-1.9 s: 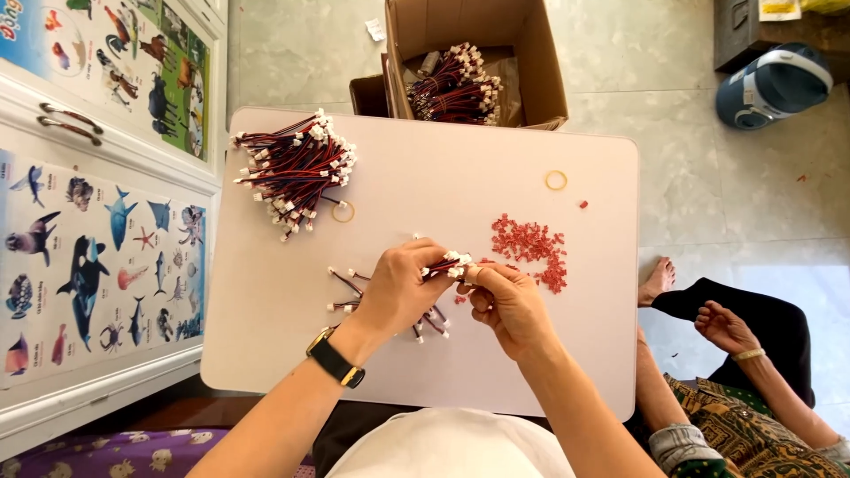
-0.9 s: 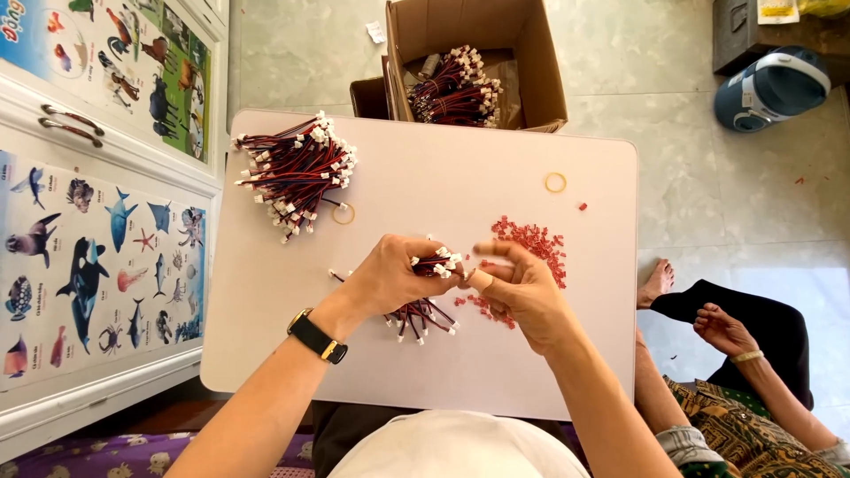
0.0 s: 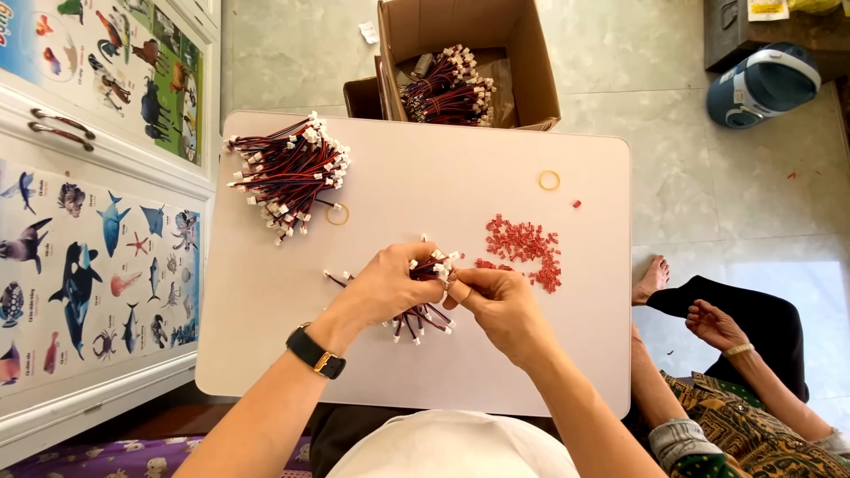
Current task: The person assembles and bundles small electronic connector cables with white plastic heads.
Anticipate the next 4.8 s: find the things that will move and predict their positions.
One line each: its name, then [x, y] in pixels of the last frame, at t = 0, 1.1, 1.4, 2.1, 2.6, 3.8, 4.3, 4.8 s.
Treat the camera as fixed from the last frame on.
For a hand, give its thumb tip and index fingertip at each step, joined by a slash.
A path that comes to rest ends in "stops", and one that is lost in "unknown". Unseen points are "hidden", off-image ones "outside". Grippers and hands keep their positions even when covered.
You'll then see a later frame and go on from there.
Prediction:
bundle of red and blue cables with white connectors: [425, 270] [456, 247] [446, 270] [435, 267] [430, 269] [426, 268] [404, 255] [435, 243]
single cable with white connectors: hidden hidden hidden hidden hidden hidden [406, 312] [523, 218]
left hand: [443, 286]/[443, 283] [465, 262]/[461, 249] [457, 279]/[458, 265] [465, 273]/[458, 267] [457, 282]/[459, 275] [448, 285]/[448, 277] [415, 263]/[410, 270] [448, 252]/[438, 245]
right hand: [452, 282]/[442, 284] [474, 287]/[468, 282] [475, 273]/[468, 279] [473, 270]/[462, 277] [477, 276]/[472, 266] [460, 280]/[457, 290] [425, 325]/[433, 321] [534, 260]/[534, 261]

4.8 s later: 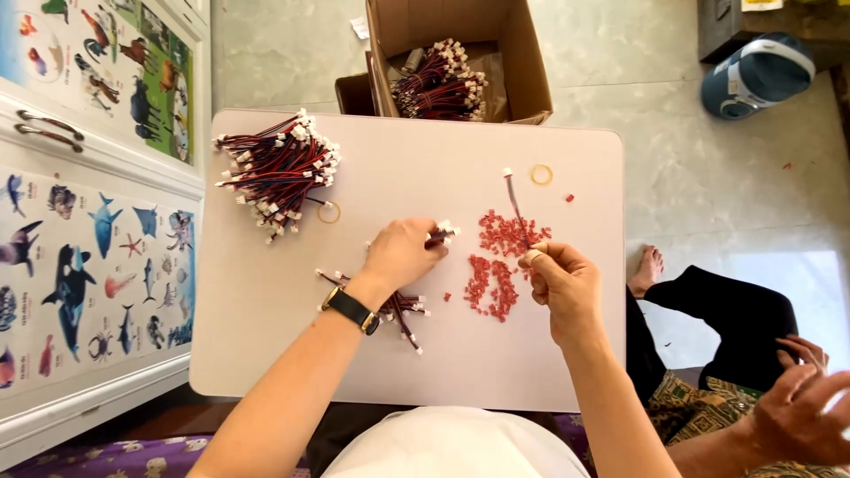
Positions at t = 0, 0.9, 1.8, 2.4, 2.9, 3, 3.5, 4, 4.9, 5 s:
bundle of red and blue cables with white connectors: [430, 239] [423, 230] [421, 252] [390, 214] [424, 243] [423, 240] [400, 260] stops
single cable with white connectors: [518, 212] [466, 250] [453, 263] hidden hidden hidden hidden hidden hidden hidden
single cable with white connectors: hidden hidden hidden [391, 303] [409, 289] [416, 284] [427, 273] [433, 269] [422, 273] [421, 271]
left hand: [444, 248]/[433, 241] [441, 241]/[431, 234] [449, 268]/[453, 256] [399, 223]/[391, 219] [423, 249]/[425, 241] [435, 248]/[429, 241] [423, 269]/[426, 255] [420, 273]/[424, 264] [420, 280]/[418, 268] [413, 278]/[412, 271]
right hand: [530, 254]/[529, 256] [503, 255]/[498, 247] [464, 258]/[455, 267] [412, 315]/[418, 304] [433, 296]/[430, 289] [442, 278]/[435, 283] [443, 264]/[430, 269] [439, 269]/[433, 280] [428, 270]/[420, 284] [426, 266]/[420, 280]

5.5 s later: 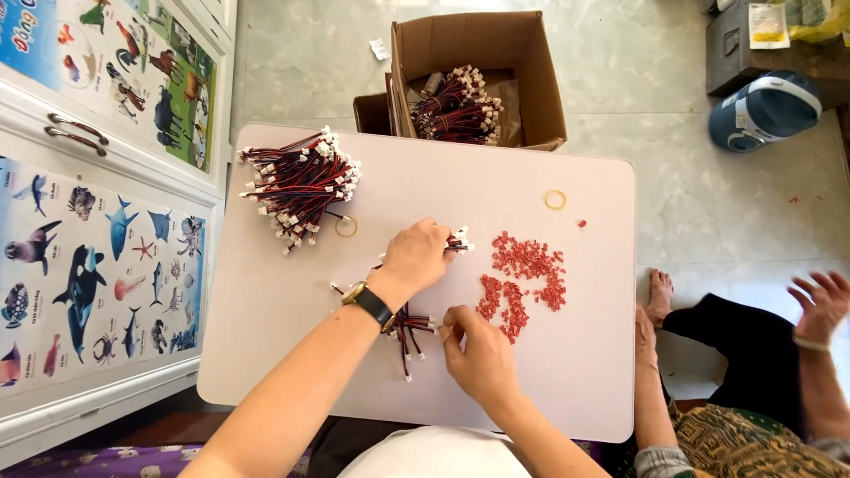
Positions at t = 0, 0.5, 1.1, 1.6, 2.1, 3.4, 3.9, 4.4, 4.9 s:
bundle of red and blue cables with white connectors: [444, 243] [407, 237] [360, 291] [372, 302] [374, 312] [325, 315] [283, 313] [318, 284] [403, 312]
single cable with white connectors: hidden hidden [394, 312] [401, 306] [402, 307] [346, 304] hidden hidden hidden
left hand: [452, 257]/[444, 245] [420, 246]/[411, 238] [383, 299]/[383, 293] [388, 309]/[391, 291] [394, 316]/[399, 304] [332, 272]/[348, 284] [289, 277]/[304, 282] [339, 276]/[342, 289] [433, 290]/[435, 303]
right hand: [441, 334]/[448, 328] [390, 353]/[407, 329] [407, 319]/[407, 314] [417, 297]/[407, 305] [416, 302]/[406, 313] [347, 350]/[350, 351] [318, 335]/[323, 339] [321, 345]/[329, 351] [378, 358]/[433, 323]

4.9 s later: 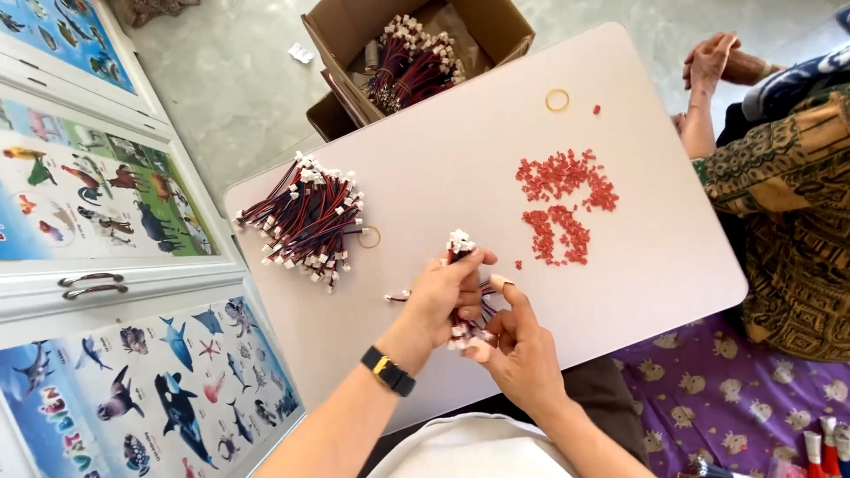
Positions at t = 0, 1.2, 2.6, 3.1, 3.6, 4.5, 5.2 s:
bundle of red and blue cables with white connectors: [462, 285] [469, 254] [420, 295] [418, 284] [455, 235] [448, 293] [430, 297]
single cable with white connectors: hidden [480, 302] [450, 299] [446, 294] hidden hidden hidden
single cable with white connectors: hidden hidden hidden hidden [487, 326] [478, 300] [468, 299]
left hand: [479, 250]/[488, 261] [472, 263]/[467, 255] [445, 300]/[449, 290] [444, 300]/[448, 291] [471, 247]/[462, 238] [472, 301]/[471, 278] [455, 304]/[452, 291]
right hand: [463, 340]/[496, 281] [520, 295]/[518, 286] [462, 290]/[452, 297] [454, 297]/[443, 301] [515, 356]/[516, 333] [489, 285]/[477, 291] [485, 293]/[473, 299]

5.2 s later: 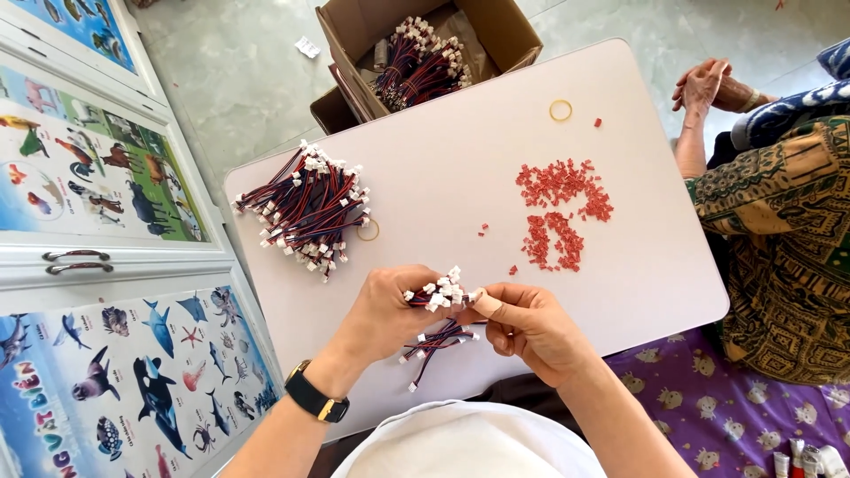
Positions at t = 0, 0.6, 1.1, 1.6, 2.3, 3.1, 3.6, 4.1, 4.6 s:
bundle of red and blue cables with white connectors: [430, 296] [426, 306] [433, 300] [441, 281] [481, 228] [479, 235] [443, 287] [408, 259] [385, 267]
single cable with white connectors: hidden hidden hidden hidden [462, 310] [476, 275] [470, 282] [446, 299] [434, 318]
left hand: [454, 304]/[452, 291] [448, 314]/[453, 296] [453, 310]/[458, 297] [449, 289]/[450, 286] [485, 232]/[480, 223] [483, 249]/[476, 236] [464, 290]/[459, 275] [429, 272]/[423, 262] [390, 272]/[386, 258]
right hand: [484, 296]/[471, 301] [475, 291]/[465, 303] [478, 292]/[471, 303] [492, 287]/[483, 296] [505, 316]/[504, 310] [497, 261]/[486, 268] [479, 275]/[467, 281] [482, 301]/[473, 301] [465, 321]/[457, 327]

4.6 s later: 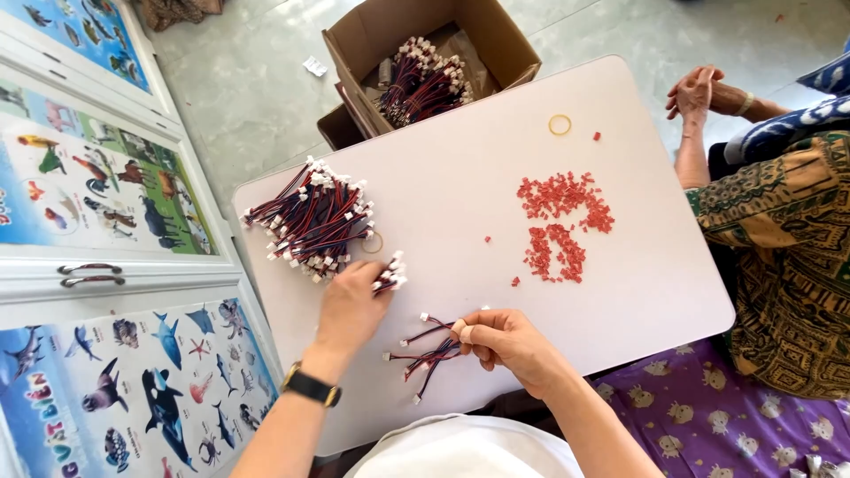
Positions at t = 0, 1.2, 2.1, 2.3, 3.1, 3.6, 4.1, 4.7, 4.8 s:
bundle of red and blue cables with white connectors: [382, 280] [407, 302] [422, 301] [421, 258] [463, 259] [447, 299] [439, 306] stops
single cable with white connectors: [430, 331] [440, 308] hidden hidden hidden hidden hidden hidden hidden
single cable with white connectors: hidden hidden hidden [440, 328] [435, 313] [473, 300] [468, 307] stops
left hand: [387, 285]/[384, 271] [433, 316]/[433, 304] [438, 309]/[439, 306] [442, 265]/[435, 271] [477, 271]/[469, 266] [458, 302]/[464, 288] [460, 308]/[464, 293] [457, 311]/[452, 297] [457, 314]/[457, 297]
right hand: [461, 333]/[453, 339] [453, 305]/[449, 284] [461, 320]/[456, 315] [462, 361]/[464, 348] [487, 294]/[473, 299] [482, 292]/[472, 296] [478, 296]/[471, 309] [476, 304]/[465, 309] [475, 304]/[464, 310]

